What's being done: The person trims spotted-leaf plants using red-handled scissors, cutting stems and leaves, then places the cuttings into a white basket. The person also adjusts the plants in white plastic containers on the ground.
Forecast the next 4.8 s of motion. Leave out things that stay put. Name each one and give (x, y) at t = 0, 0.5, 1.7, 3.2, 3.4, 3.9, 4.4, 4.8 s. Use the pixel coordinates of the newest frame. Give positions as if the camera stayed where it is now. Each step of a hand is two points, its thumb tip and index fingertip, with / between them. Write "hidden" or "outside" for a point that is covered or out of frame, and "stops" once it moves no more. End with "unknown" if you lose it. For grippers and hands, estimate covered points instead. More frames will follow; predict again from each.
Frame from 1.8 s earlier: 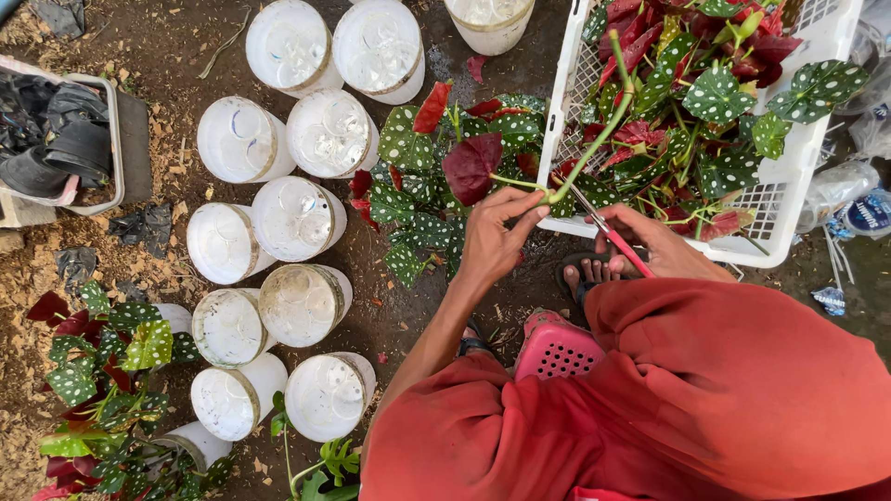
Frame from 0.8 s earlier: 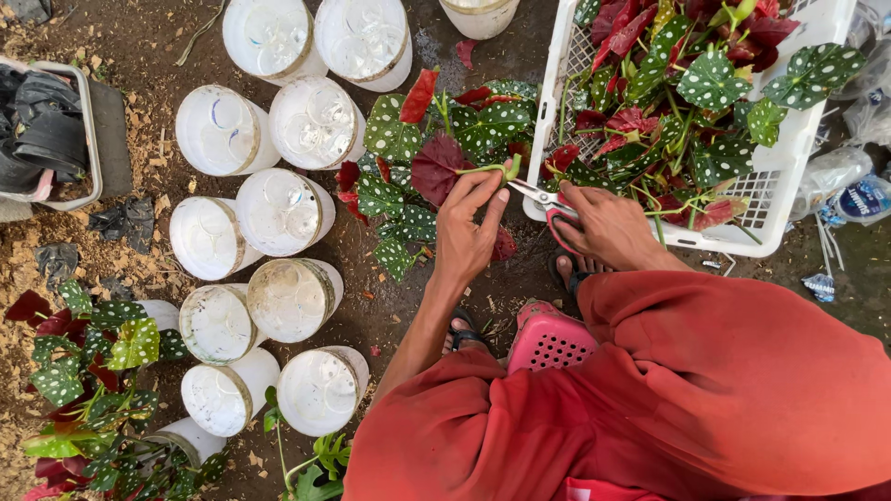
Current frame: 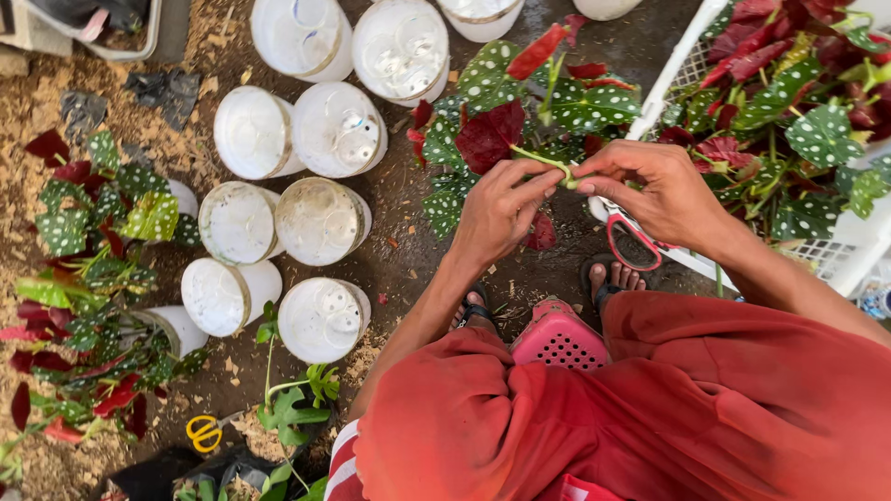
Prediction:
single-leaf begonia cutting with dark red underside: (494, 139) (478, 130) (414, 164) (443, 164) (443, 168) (440, 181) stops
left hand: (544, 194)/(554, 170) (499, 184)/(478, 159) (420, 174)/(441, 170) (468, 188)/(446, 163) (459, 178)/(451, 168) (441, 178)/(437, 175) (439, 177)/(421, 175) (520, 124)/(482, 114)
right hand: (588, 184)/(581, 167) (509, 155)/(508, 147) (478, 166)/(457, 160) (496, 166)/(479, 160) (498, 161)/(480, 154) (499, 162)/(488, 154) (546, 167)/(531, 153) (875, 102)/(876, 100)

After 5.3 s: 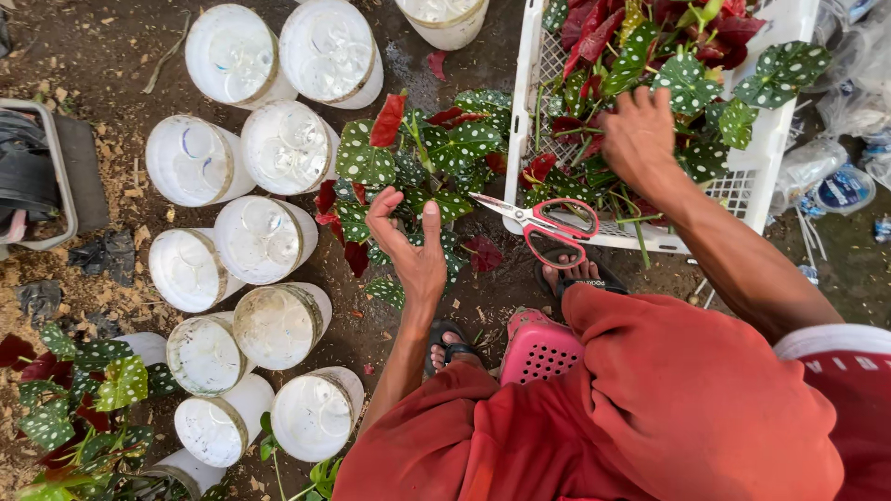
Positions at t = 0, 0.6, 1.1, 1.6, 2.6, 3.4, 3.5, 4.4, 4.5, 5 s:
begonia cutting with spotted green leaf and small yellow leaf: (622, 111) (536, 143) (428, 191) (487, 243) (417, 263) (405, 283) (403, 282) (404, 292) (409, 290) (415, 296)
left hand: (431, 208)/(400, 197) (503, 219)/(497, 192) (423, 238)/(431, 221) (449, 287)/(447, 262) (378, 308)/(383, 289) (371, 312)/(369, 280) (382, 317)/(369, 280) (376, 303)/(361, 286) (363, 302)/(335, 287) (325, 292)/(345, 281)
right hand: (610, 131)/(610, 130) (574, 170)/(578, 158) (489, 207)/(493, 205) (502, 269)/(493, 260) (428, 285)/(426, 272) (419, 305)/(408, 294) (422, 310)/(409, 301) (418, 302)/(412, 294) (421, 305)/(415, 296) (434, 306)/(426, 297)

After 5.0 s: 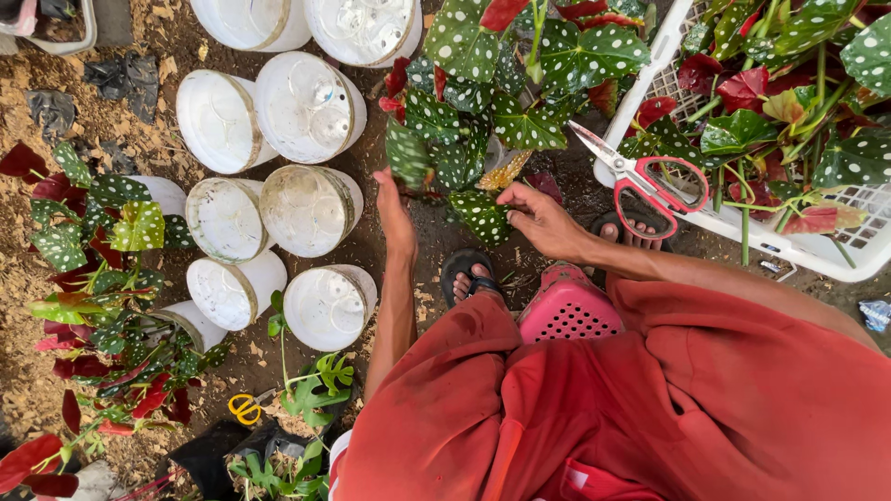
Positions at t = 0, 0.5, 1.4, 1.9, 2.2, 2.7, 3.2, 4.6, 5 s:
single-leaf begonia cutting with dark red underside: (406, 153) (409, 157) (439, 179) (423, 178) (450, 162) (436, 165) (424, 172) (411, 127) (414, 121)
begonia cutting with spotted green leaf and small yellow leaf: (487, 202) (530, 183) (586, 184) (591, 183) (557, 193) (569, 179) (557, 179) (525, 167) (487, 178)
left hand: (385, 174)/(404, 168) (444, 180)/(391, 160) (439, 199)/(422, 176) (423, 187)/(412, 172) (437, 180)/(436, 167) (439, 180)/(425, 165) (443, 184)/(434, 175) (437, 150)/(410, 131) (458, 166)/(409, 152)
right hand: (507, 218)/(500, 207) (546, 191)/(552, 191) (603, 188)/(608, 189) (605, 187)/(607, 188) (577, 198)/(580, 199) (588, 187)/(586, 187) (575, 185)/(580, 188) (527, 157)/(536, 170) (495, 186)/(503, 181)

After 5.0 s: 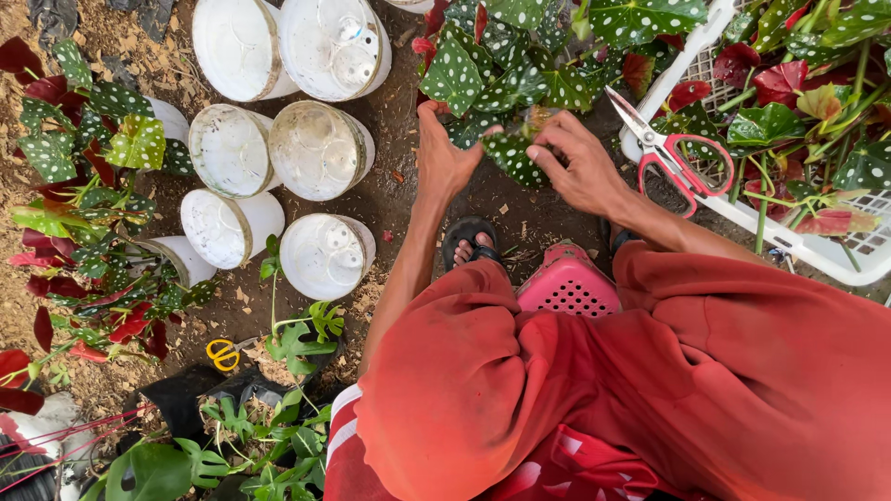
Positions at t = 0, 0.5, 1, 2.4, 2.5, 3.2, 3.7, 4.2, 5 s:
begonia cutting with spotted green leaf and small yellow leaf: (517, 146) (517, 154) (538, 156) stops
large begonia cutting with red, yellow and spotted leaves: hidden hidden hidden outside outside outside outside outside (561, 34)
narrow spotted leaf with red underside: hidden hidden hidden hidden hidden hidden hidden (651, 153) (608, 153)
left hand: (492, 128)/(442, 107) (495, 135)/(436, 92) (505, 145)/(431, 98) (529, 133)/(494, 82) (534, 130)/(499, 79) (539, 124)/(503, 71) (585, 79)/(579, 45) (665, 40)/outside (575, 64)/(574, 45)
right hand: (532, 149)/(539, 146) (538, 159)/(544, 153) (546, 121)/(561, 106) outside outside outside outside (777, 80)/(780, 50) (682, 185)/(700, 153)

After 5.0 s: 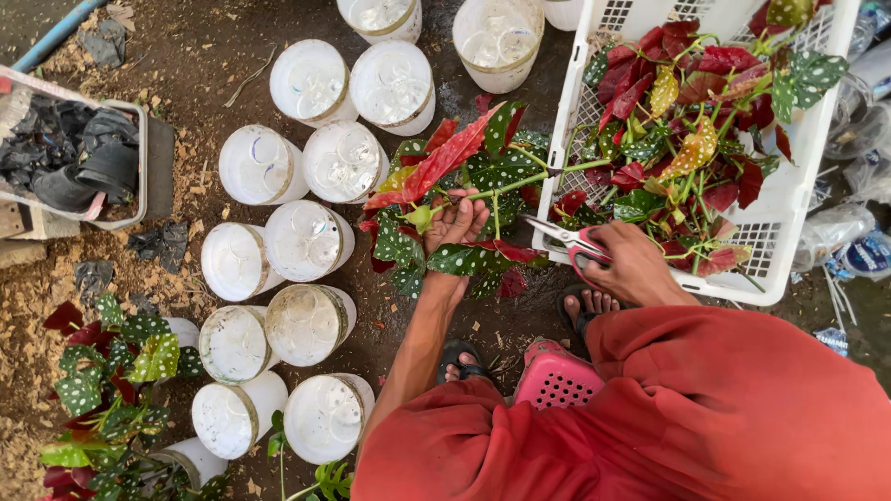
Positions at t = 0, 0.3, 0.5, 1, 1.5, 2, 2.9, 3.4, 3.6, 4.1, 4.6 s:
red-handled scissors: (574, 244) (616, 239) (620, 239) (624, 243) (624, 247) (618, 251) (597, 261) (601, 256) (598, 260) (600, 261) (609, 251)
large begonia cutting with red, yellow and spotted leaves: (452, 188) (468, 173) (494, 176) (504, 185) (504, 189) (499, 188) (496, 201) (505, 198) (497, 194) (506, 201) (487, 168)
narrow spotted leaf with red underside: (511, 252) (541, 228) (564, 235) (573, 243) (575, 245) (568, 246) (553, 237) (561, 237) (553, 236) hidden hidden
left hand: (467, 202)/(464, 192) (491, 185)/(488, 175) (517, 188)/(515, 177) (532, 196)/(529, 187) (533, 201)/(527, 185) (520, 198)/(521, 186) (530, 203)/(524, 190) (540, 203)/(529, 187) (530, 199)/(521, 185) (528, 220)/(523, 201) (499, 199)/(500, 190)
right hand: (591, 263)/(595, 237) (613, 268)/(620, 251) (617, 267)/(614, 261) (617, 261)/(619, 264) (612, 256)/(618, 273) (607, 263)/(610, 271) (613, 276)/(609, 290) (611, 281)/(608, 295) (611, 280)/(608, 294) (607, 277)/(604, 290) (606, 266)/(605, 277)

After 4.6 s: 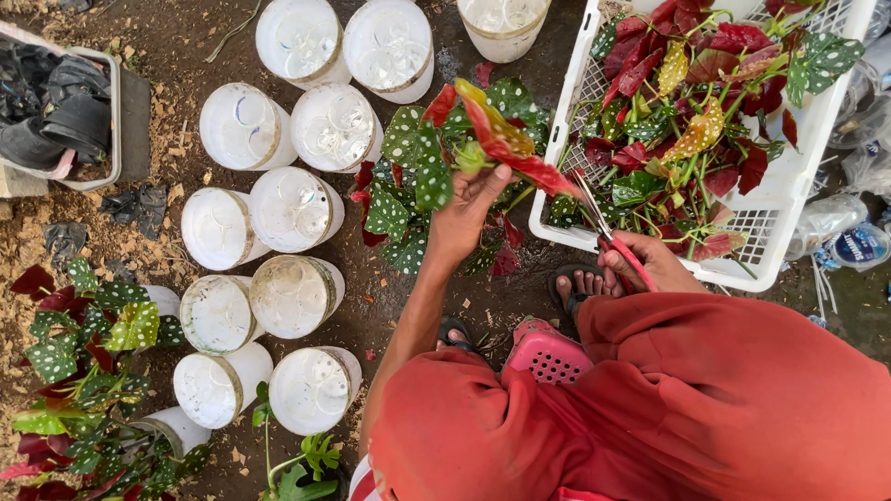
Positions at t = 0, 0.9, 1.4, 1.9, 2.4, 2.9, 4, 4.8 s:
red-handled scissors: (608, 238) (592, 244) (592, 250) (580, 252) (576, 268) (578, 236) (546, 225) (551, 224)
large begonia cutting with red, yellow and spotted leaves: (490, 146) (445, 131) (423, 120) (474, 133) (472, 156) (417, 157) (412, 166) (428, 166)
left hand: (502, 180)/(502, 171) (454, 156)/(445, 122) (415, 128)/(460, 124) (491, 145)/(516, 142) (489, 175)/(505, 173) (411, 181)/(439, 160) (444, 205)/(440, 182) (454, 209)/(452, 184)
right hand: (606, 254)/(604, 265) (596, 260)/(589, 269) (597, 271)/(590, 274) (578, 273)/(590, 270) (581, 299)/(592, 289) (578, 253)/(595, 234) (553, 243)/(570, 220) (562, 239)/(582, 220)

